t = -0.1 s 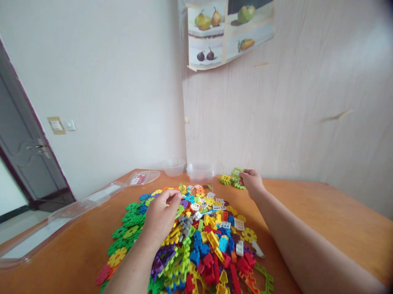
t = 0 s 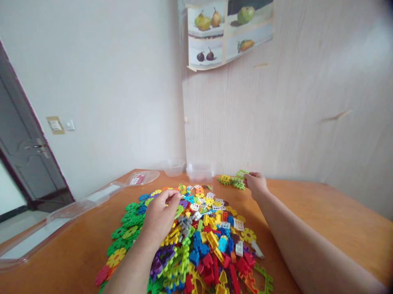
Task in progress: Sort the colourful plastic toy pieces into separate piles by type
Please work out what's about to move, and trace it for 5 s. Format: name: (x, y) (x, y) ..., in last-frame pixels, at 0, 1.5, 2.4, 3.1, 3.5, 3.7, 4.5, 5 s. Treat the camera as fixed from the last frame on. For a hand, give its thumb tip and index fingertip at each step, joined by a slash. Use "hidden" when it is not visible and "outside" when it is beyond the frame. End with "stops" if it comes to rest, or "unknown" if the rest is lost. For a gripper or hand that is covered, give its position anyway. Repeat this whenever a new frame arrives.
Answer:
lime green lattice piece: (242, 176) (234, 180) (239, 184) stops
light blue toothed piece: (208, 213) hidden hidden hidden (194, 205) (197, 205) (234, 160) hidden
left hand: (181, 194)/(181, 194) (174, 192)/(175, 192) (182, 206)/(180, 204) (189, 204)/(192, 199) (176, 197)/(178, 195) (182, 199)/(184, 198) (188, 202)/(191, 203) (188, 202)/(190, 205)
right hand: (242, 176)/(244, 176) (238, 182)/(235, 180) (198, 211)/(189, 207) (203, 200)/(199, 199) (199, 212)/(193, 211) (201, 209)/(196, 209) (238, 160)/(238, 159) unknown

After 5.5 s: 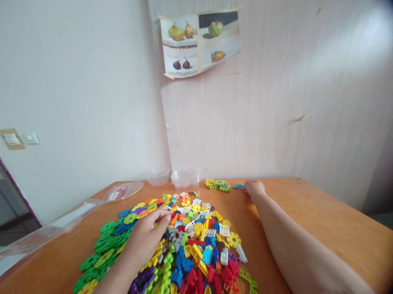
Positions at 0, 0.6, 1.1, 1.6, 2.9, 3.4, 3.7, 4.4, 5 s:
grey toothed piece: (177, 238) (177, 238) (177, 240) (177, 242) (239, 187) (237, 184) (236, 185) stops
lime green toothed piece: hidden hidden hidden hidden hidden hidden hidden (174, 244) (165, 246)
left hand: (172, 215)/(174, 215) (171, 215)/(173, 215) (173, 217)/(176, 216) (170, 220)/(177, 209) (175, 215)/(176, 212) (176, 216)/(178, 213) (176, 215)/(177, 213) (173, 212)/(178, 212) (152, 206)/(155, 208)

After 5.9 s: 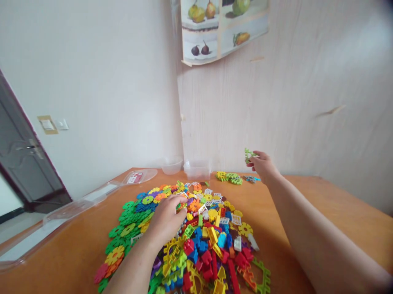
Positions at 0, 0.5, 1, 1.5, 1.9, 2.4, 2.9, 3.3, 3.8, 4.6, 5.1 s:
lime green toothed piece: (249, 155) (256, 177) (256, 179) stops
yellow toothed piece: (171, 252) (171, 252) (171, 252) (171, 252) (171, 252) (164, 264) (163, 266) (188, 222) (245, 192) (268, 180) (263, 181)
heap of colourful plastic toy pieces: (186, 238) (186, 238) (186, 238) (186, 238) (186, 238) (186, 238) (186, 238) (186, 238) (190, 241) (191, 231) (189, 233)
left hand: (184, 208)/(188, 201) (189, 202)/(192, 201) (175, 195)/(176, 194) (190, 211)/(185, 202) (185, 204)/(188, 201) (184, 195)/(185, 200) (186, 196)/(187, 202) (192, 198)/(194, 203) (147, 188)/(149, 196) (166, 198)/(167, 191) (172, 201)/(169, 200)
right hand: (248, 159)/(248, 155) (259, 180)/(257, 178) (259, 179)/(259, 177) (217, 180)/(217, 181) (195, 232)/(191, 225) (160, 282)/(169, 254) (160, 279)/(168, 256) (193, 225)/(193, 229) (250, 188)/(250, 188) (272, 180)/(273, 181) (270, 179)/(270, 180)

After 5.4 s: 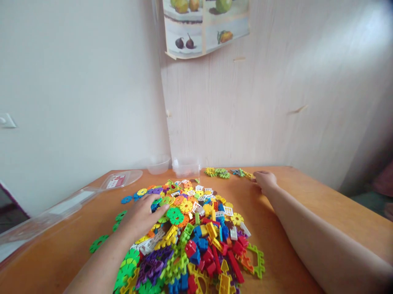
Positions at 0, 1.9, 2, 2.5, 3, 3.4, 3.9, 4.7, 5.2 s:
heap of colourful plastic toy pieces: (183, 234) (187, 236) (186, 236) (186, 237) (189, 235) (189, 233) (184, 224) (187, 222) (190, 217)
left hand: (167, 204)/(162, 198) (154, 202)/(148, 207) unknown
right hand: (253, 176)/(253, 176) (201, 196)/(196, 177) (202, 195)/(197, 181) (191, 200)/(191, 187) (203, 182)/(197, 186) (200, 184)/(194, 188) (191, 203)/(189, 193) (196, 194)/(193, 190) (212, 171)/(207, 176)

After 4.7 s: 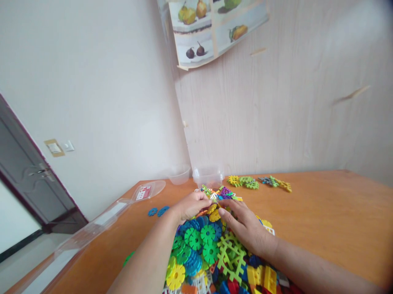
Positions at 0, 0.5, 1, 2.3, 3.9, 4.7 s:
heap of colourful plastic toy pieces: (214, 243) (217, 237) (217, 233) (219, 238) (215, 247) (222, 244)
left hand: (215, 202)/(212, 207) (198, 181)/(198, 186) (204, 188)/(204, 193) (198, 171)/(201, 175) unknown
right hand: (221, 212)/(217, 205) (237, 184)/(232, 188) (217, 185)/(217, 192) (230, 192)/(228, 195) (204, 195)/(205, 192) (225, 209)/(235, 216)

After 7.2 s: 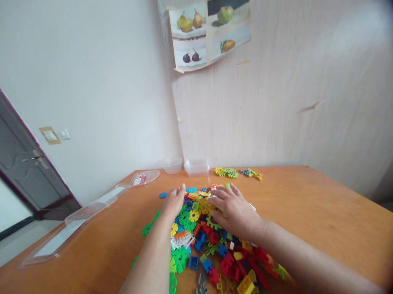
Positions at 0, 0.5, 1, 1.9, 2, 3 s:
left hand: (185, 185)/(186, 193) (191, 186)/(192, 189) (208, 198)/(214, 196) (189, 194)/(188, 192) (189, 194)/(188, 192) (194, 200)/(185, 194)
right hand: (213, 212)/(207, 204) (222, 210)/(210, 196) (217, 205)/(211, 200) (221, 226)/(208, 200) (222, 218)/(210, 198) (229, 191)/(234, 188)

